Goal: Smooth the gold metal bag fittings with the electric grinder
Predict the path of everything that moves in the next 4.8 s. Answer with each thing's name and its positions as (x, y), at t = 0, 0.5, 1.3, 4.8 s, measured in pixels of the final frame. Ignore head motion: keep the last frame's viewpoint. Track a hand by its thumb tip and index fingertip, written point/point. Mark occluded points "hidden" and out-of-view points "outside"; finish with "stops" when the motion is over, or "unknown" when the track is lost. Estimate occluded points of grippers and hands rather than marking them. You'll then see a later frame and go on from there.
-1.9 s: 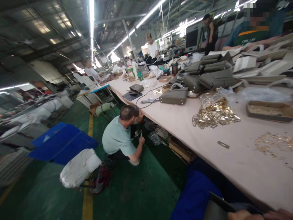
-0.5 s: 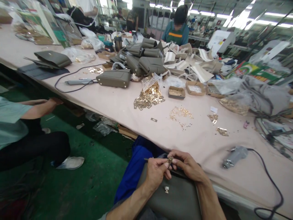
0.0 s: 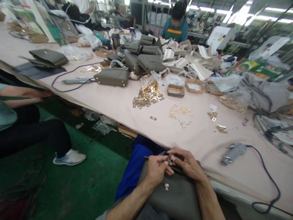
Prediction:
gray corded electric grinder: (234, 153) (234, 153) (234, 153) (207, 110)
right hand: (172, 157)/(168, 154) (172, 158)/(167, 155) (172, 158)/(167, 156) (204, 106)/(204, 108)

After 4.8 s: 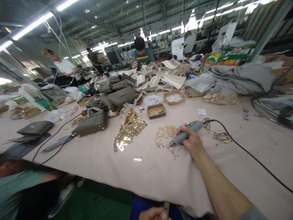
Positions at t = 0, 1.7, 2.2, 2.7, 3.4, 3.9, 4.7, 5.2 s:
gray corded electric grinder: (187, 133) (189, 134) (192, 133) (207, 158) hidden hidden hidden hidden
right hand: (183, 127)/(186, 126) (183, 127)/(186, 127) (187, 126)/(189, 126) (201, 137)/(204, 137) outside outside outside outside

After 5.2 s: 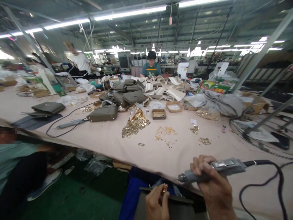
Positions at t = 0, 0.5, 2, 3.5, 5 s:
gray corded electric grinder: (214, 171) (197, 148) (184, 138) (195, 146) (192, 157)
olive leather handbag: (173, 211) (175, 204) (171, 195) (173, 207) outside
gold metal clasp plate: hidden (162, 176) (160, 175) (169, 172) (172, 171)
right hand: (205, 165)/(207, 166) (197, 141)/(199, 141) (183, 132)/(185, 133) (194, 141)/(196, 140) (187, 154)/(189, 149)

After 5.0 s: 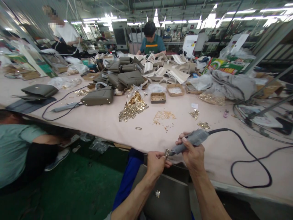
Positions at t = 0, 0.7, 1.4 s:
gray corded electric grinder: (189, 142) (182, 142) (171, 139)
right hand: (184, 139)/(187, 134) (173, 144)/(175, 136) (161, 145)/(163, 141)

